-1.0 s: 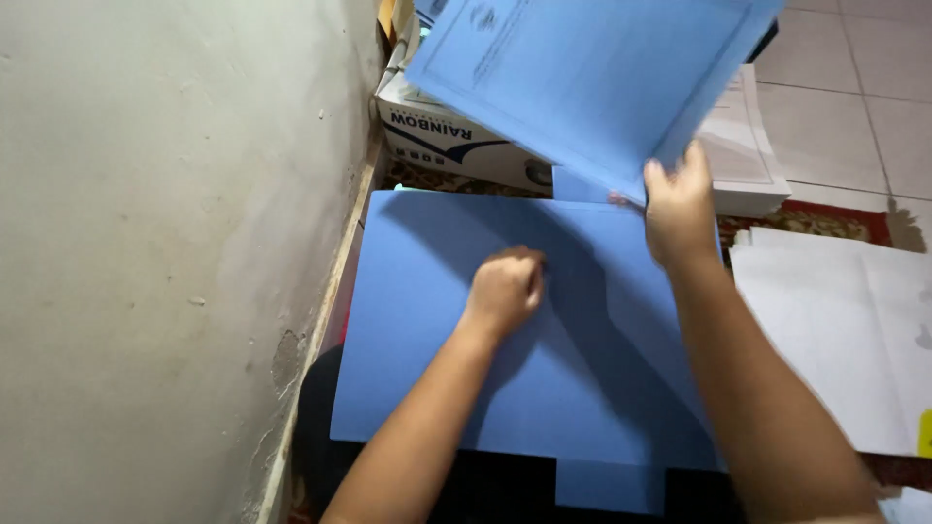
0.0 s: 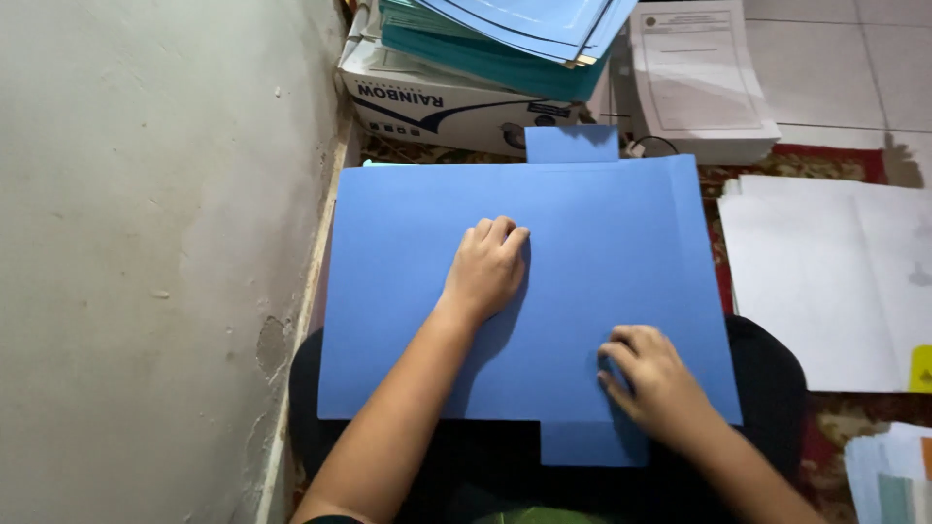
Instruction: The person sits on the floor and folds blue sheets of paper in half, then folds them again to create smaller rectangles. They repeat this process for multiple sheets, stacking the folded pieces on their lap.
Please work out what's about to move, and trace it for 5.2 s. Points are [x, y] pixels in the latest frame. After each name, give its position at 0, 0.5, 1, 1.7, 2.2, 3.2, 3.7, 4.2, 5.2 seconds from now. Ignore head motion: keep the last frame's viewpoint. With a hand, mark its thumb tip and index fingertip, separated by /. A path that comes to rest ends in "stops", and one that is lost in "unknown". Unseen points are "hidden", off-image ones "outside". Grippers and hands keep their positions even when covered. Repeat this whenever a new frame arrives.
blue paper sheet with tabs: [524, 291] [524, 291] [530, 291] [514, 274] stops
left hand: [515, 255]/[522, 240] [525, 361]/[527, 317] [536, 377]/[545, 353] [548, 376]/[548, 334] [537, 353]/[532, 307] [536, 350]/[521, 298] [541, 349]/[523, 297] [539, 349]/[521, 299] [566, 396]/[572, 354]
right hand: [601, 376]/[600, 357] [600, 480]/[594, 439] [636, 407]/[629, 408] [592, 347]/[596, 346] [564, 354]/[590, 301] [571, 340]/[594, 290] [559, 341]/[574, 292] [548, 342]/[554, 296] [693, 359]/[712, 315]

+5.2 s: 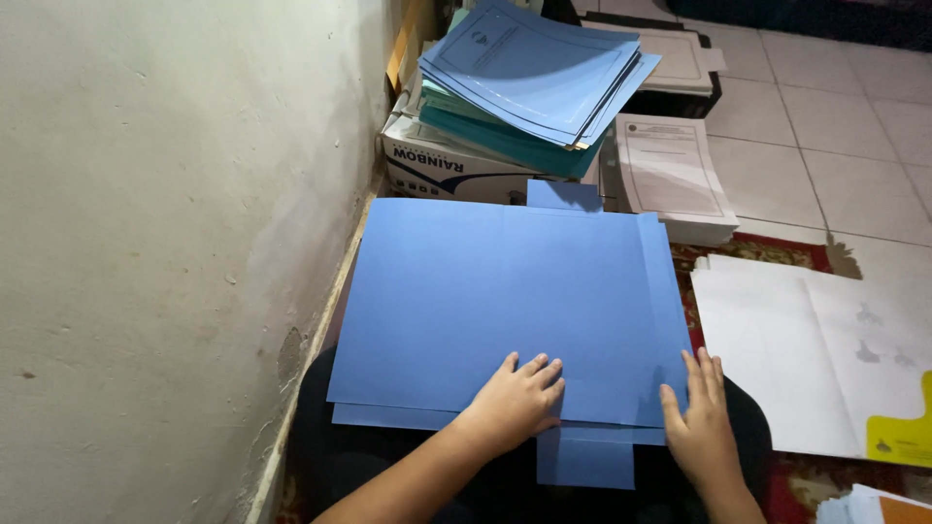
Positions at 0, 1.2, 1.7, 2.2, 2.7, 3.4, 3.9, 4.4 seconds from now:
blue paper sheet with tabs: [508, 309] [517, 334] [493, 322] [410, 307] stops
left hand: [556, 421]/[562, 382] [546, 444]/[562, 443] [549, 402]/[566, 394] [513, 413]/[525, 380] [535, 426]/[553, 413] [539, 429]/[554, 416] [534, 434]/[554, 413] [533, 436]/[553, 413]
right hand: [667, 389]/[683, 353] [689, 400]/[688, 372] [651, 409]/[667, 369] [554, 389]/[562, 344] [570, 386]/[567, 352] [555, 331]/[567, 293] [551, 339]/[565, 299] [556, 288]/[571, 253]

